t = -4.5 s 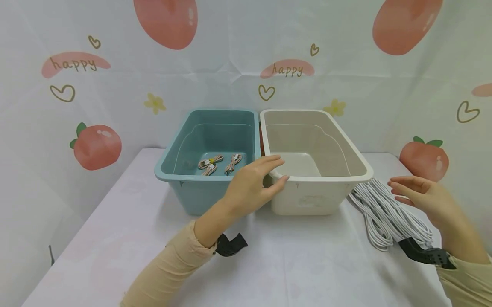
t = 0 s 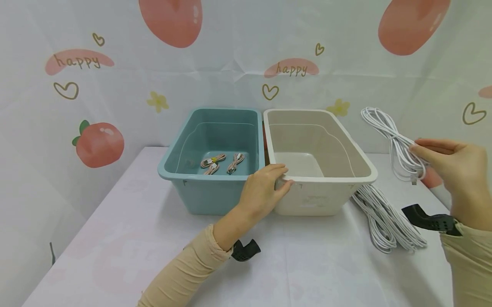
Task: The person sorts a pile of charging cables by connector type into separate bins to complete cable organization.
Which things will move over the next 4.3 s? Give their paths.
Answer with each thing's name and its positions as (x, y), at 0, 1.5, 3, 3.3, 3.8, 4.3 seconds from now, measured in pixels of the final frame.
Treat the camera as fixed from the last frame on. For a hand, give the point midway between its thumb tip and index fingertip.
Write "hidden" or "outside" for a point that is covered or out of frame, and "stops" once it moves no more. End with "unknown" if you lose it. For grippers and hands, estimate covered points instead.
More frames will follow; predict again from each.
coiled white charging cable: (394, 142) (311, 124) (290, 136) (280, 158) stops
right hand: (411, 144) (320, 119) (296, 128) (286, 137) (290, 126) (316, 121)

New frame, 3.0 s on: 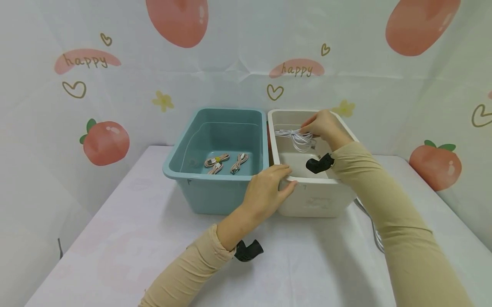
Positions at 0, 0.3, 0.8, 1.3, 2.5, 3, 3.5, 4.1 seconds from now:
coiled white charging cable: (294, 136) (284, 159) stops
right hand: (300, 129) (291, 138) (295, 126) (321, 122) (395, 170) (410, 194) unknown

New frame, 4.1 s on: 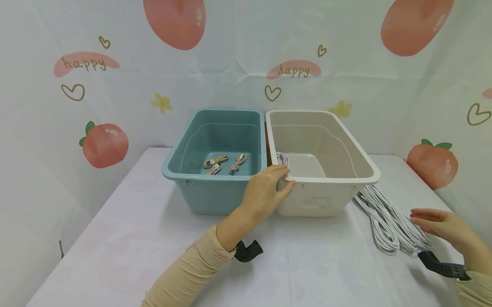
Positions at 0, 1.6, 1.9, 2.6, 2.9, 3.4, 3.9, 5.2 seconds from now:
coiled white charging cable: (393, 214) hidden hidden (408, 178) (410, 167) (411, 154) (400, 144) (329, 124)

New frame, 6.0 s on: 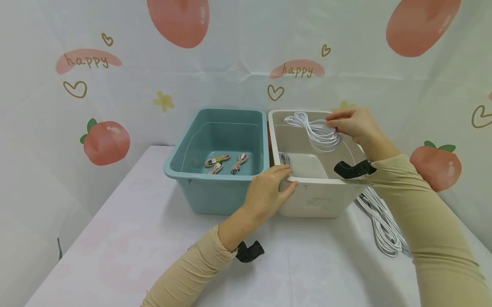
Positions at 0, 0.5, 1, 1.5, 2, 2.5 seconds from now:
coiled white charging cable: (314, 130) (312, 137) (302, 163) stops
right hand: (325, 120) (321, 125) (315, 127) (321, 123) (354, 142) (392, 163)

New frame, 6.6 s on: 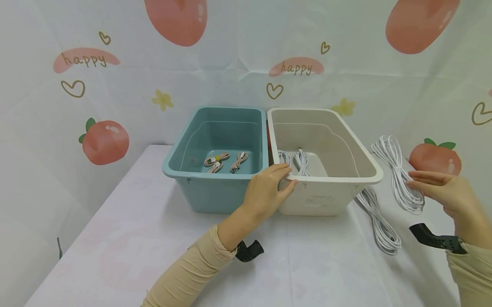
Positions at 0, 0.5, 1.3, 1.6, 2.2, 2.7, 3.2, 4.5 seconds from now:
coiled white charging cable: hidden (401, 160) (393, 140) (383, 133) (366, 127) (350, 122) (339, 122) (324, 131)

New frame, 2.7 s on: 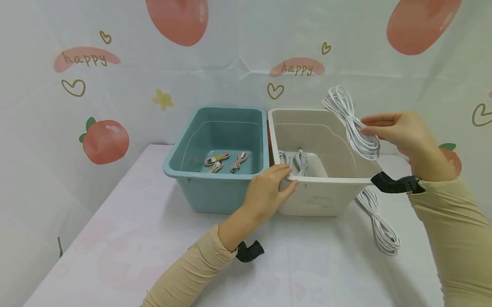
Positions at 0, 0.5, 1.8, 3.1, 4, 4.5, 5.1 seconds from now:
coiled white charging cable: (351, 123) (340, 123) (324, 132) (314, 163) stops
right hand: (358, 122) (345, 121) (329, 131) (341, 123) (383, 152) (398, 178) (382, 210)

